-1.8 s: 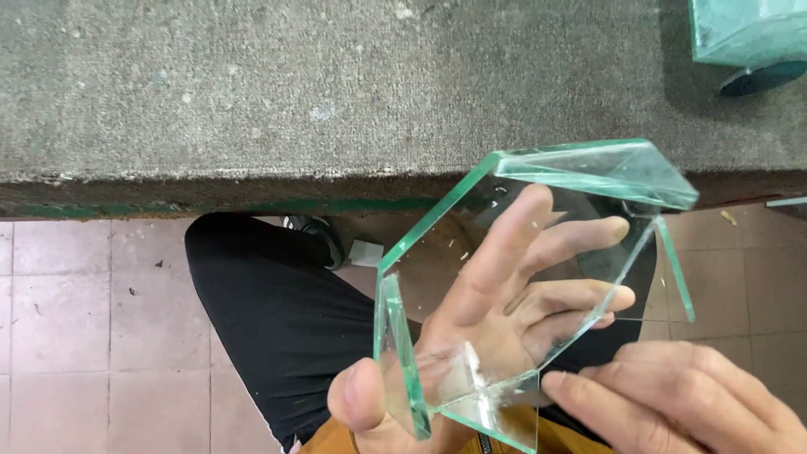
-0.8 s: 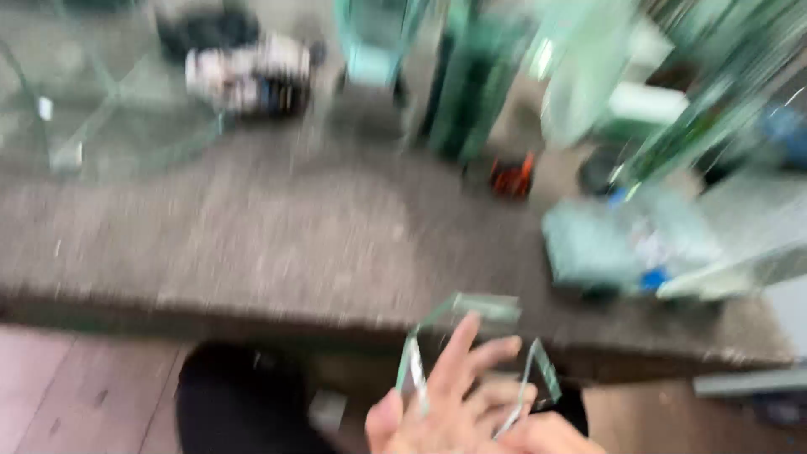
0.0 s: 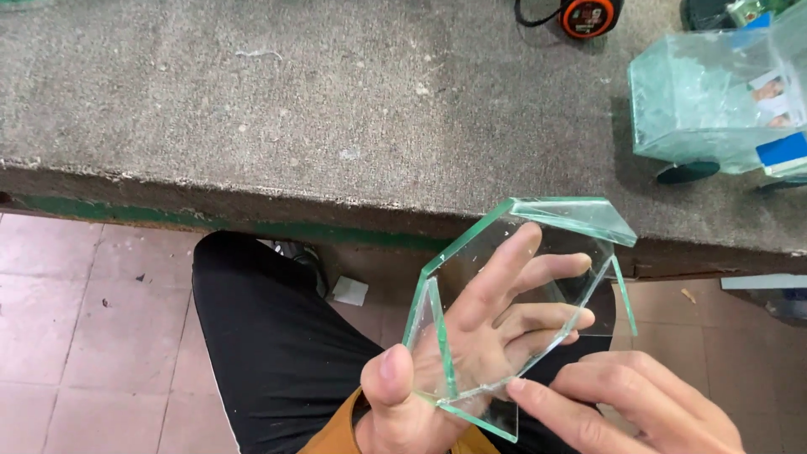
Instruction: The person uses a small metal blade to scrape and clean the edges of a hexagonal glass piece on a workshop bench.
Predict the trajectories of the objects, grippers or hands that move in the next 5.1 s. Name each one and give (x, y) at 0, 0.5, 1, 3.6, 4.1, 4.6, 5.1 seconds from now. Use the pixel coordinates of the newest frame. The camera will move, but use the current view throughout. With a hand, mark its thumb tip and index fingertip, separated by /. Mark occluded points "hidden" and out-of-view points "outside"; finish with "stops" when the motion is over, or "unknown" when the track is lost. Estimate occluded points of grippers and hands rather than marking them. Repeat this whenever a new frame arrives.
polygonal glass piece with triangular fins: (517, 303) (535, 312) (557, 320) (497, 290) (518, 292) (528, 293) (504, 255)
small metal blade: (502, 392) (507, 411) (521, 405) hidden hidden hidden (604, 357)
left hand: (398, 353)/(536, 237) (432, 361)/(559, 254) (456, 383)/(577, 282) (484, 312)/(509, 231) (466, 307)/(540, 239) (457, 307)/(546, 241) (390, 225)/(477, 201)
right hand: (553, 407)/(508, 382) (539, 428)/(516, 422) (569, 428)/(532, 395) outside (540, 411)/(522, 399) (556, 424)/(527, 387) (639, 337)/(612, 342)

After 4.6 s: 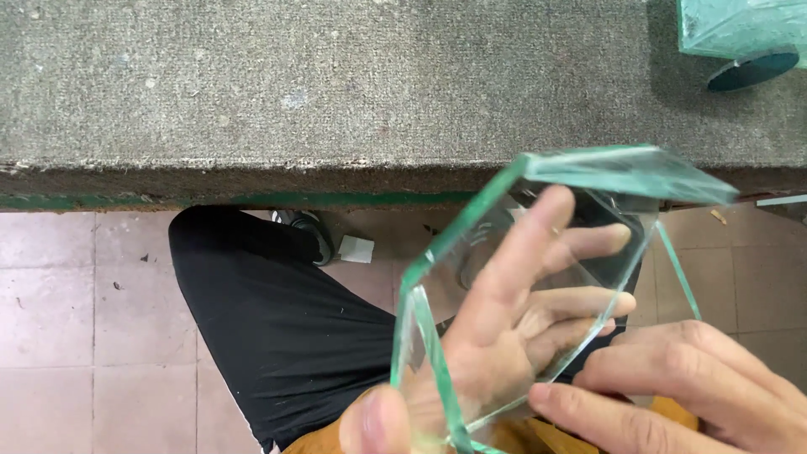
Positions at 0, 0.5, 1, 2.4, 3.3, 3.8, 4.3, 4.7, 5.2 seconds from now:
polygonal glass piece with triangular fins: (527, 300) (495, 228) (476, 134) (466, 35) (539, 27) (479, 411) outside (463, 452) outside
small metal blade: hidden (643, 351) (594, 225) (675, 15) outside (664, 382) (517, 453) (511, 435) outside
left hand: (389, 370)/(557, 201) (333, 200)/(450, 153) (338, 107)/(450, 100) (560, 88)/outside (583, 48)/(520, 68) outside/(467, 430) outside outside outside
right hand: (577, 436)/(538, 389) (696, 326)/(653, 329) (633, 198)/(602, 226) (694, 3)/(650, 11) outside/(764, 3) (701, 354)/(643, 363) (520, 450)/(510, 420) (514, 430)/(509, 417) outside/(521, 453)

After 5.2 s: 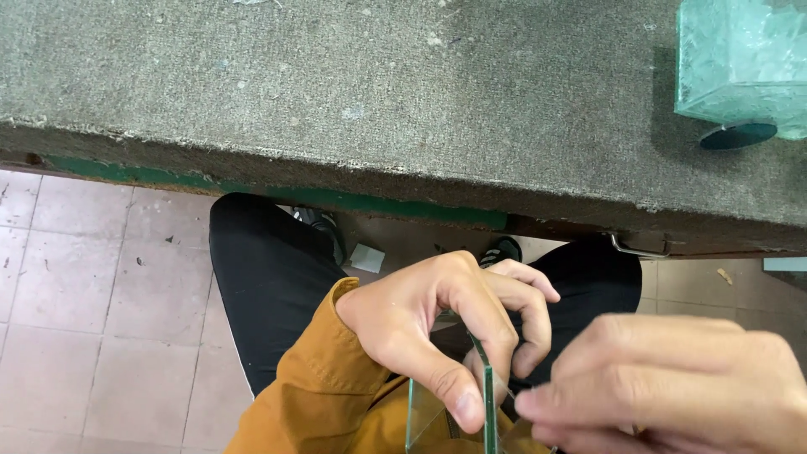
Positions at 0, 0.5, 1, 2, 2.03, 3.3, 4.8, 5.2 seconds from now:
polygonal glass piece with triangular fins: (483, 396) (482, 395) (477, 392) (527, 246) (527, 211) (475, 30) stops
small metal blade: (514, 410) (510, 400) (509, 397) (668, 230) (668, 219) (544, 66) (547, 69) (523, 96)
left hand: (468, 424)/(485, 408) (466, 422)/(484, 405) (462, 419)/(476, 401) (508, 248)/(480, 239) (515, 218)/(484, 213) (484, 49)/(476, 69) (487, 52)/(479, 71) (492, 50)/(482, 65)
right hand: (534, 420)/(519, 399) (529, 409)/(513, 388) (531, 437)/(514, 441) (679, 202)/(658, 195) (684, 188)/(662, 177) (548, 69)/(558, 45) (549, 77)/(550, 56) (536, 95)/(530, 72)

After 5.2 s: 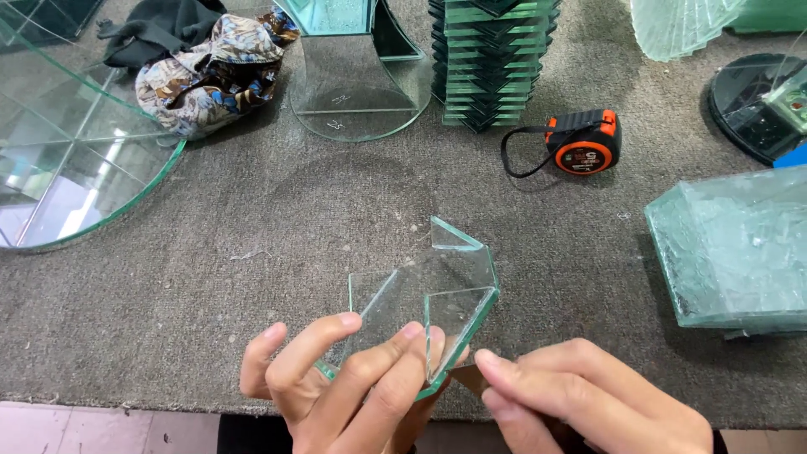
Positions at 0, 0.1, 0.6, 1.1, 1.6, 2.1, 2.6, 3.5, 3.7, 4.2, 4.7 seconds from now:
small metal blade: (477, 378) (499, 350) (512, 326) (505, 330) (483, 351) (497, 334) (506, 319) (484, 338) (482, 344) (482, 353) (528, 289)
left hand: (434, 335)/(429, 345) (435, 335)/(427, 349) (431, 333)/(423, 349) (433, 332)/(424, 351) (430, 327)/(424, 351) (422, 325)/(422, 349) (422, 327)/(422, 345) stops
right hand: (493, 369)/(477, 355) (511, 350)/(498, 336) (530, 318)/(522, 298) (526, 320)/(519, 300) (505, 335)/(495, 324) (515, 325)/(511, 309) (517, 323)/(508, 306) (501, 333)/(490, 321) (493, 345)/(482, 327) (490, 371)/(471, 345) (546, 294)/(534, 272)

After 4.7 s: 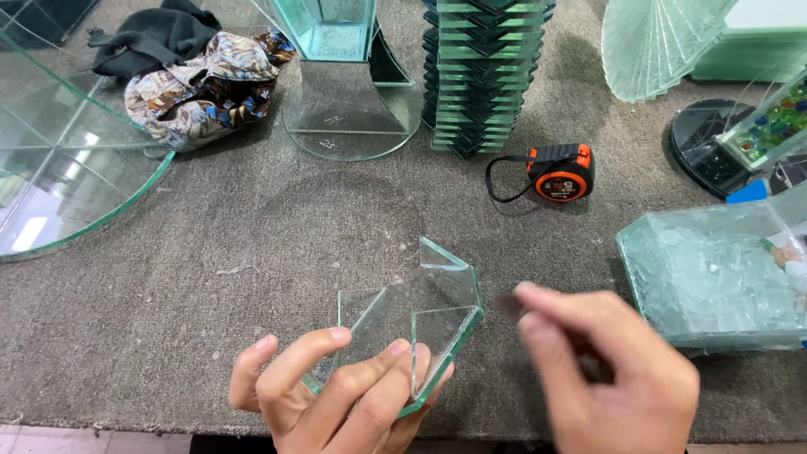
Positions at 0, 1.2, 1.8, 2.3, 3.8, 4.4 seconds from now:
polygonal glass piece with triangular fins: (401, 333) (397, 332) (383, 344) stops
small metal blade: (514, 308) (563, 308) (542, 290) (529, 304) (447, 371) (436, 396)
left hand: (410, 346)/(408, 361) (410, 351)/(407, 366) (416, 360)/(397, 367) (404, 373)/(392, 363) (395, 365)/(387, 369) (388, 356)/(388, 374)
right hand: (531, 313)/(519, 292) (486, 355)/(460, 331) (534, 329)/(545, 274) (533, 318)/(542, 312) (467, 361)/(465, 387) (461, 385)/(457, 420)

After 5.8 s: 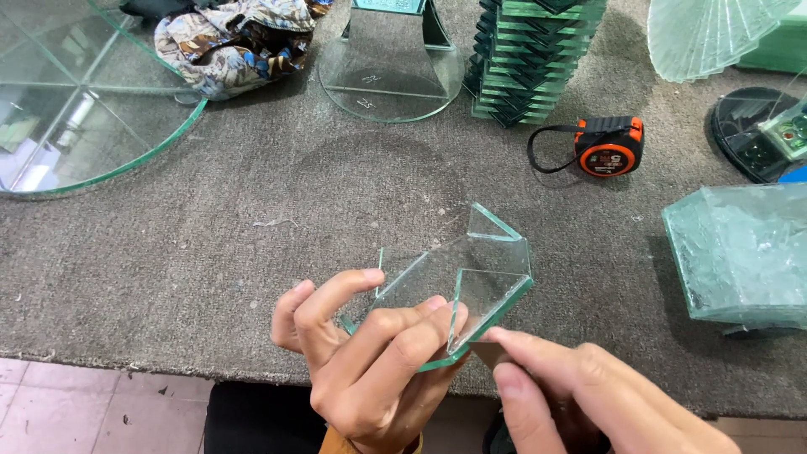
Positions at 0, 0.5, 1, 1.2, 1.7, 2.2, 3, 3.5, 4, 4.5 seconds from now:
small metal blade: (490, 354) (497, 346) (490, 358) (488, 361) (489, 359) (519, 327) (535, 310) (527, 321) (514, 338) (524, 328)
right hand: (517, 344)/(495, 322) (518, 341)/(495, 328) (516, 349)/(493, 330) (513, 356)/(488, 338) (516, 352)/(493, 333) (548, 314)/(529, 299) (548, 315)/(528, 299) (539, 324)/(520, 310) (541, 327)/(524, 313) (550, 324)/(533, 309)

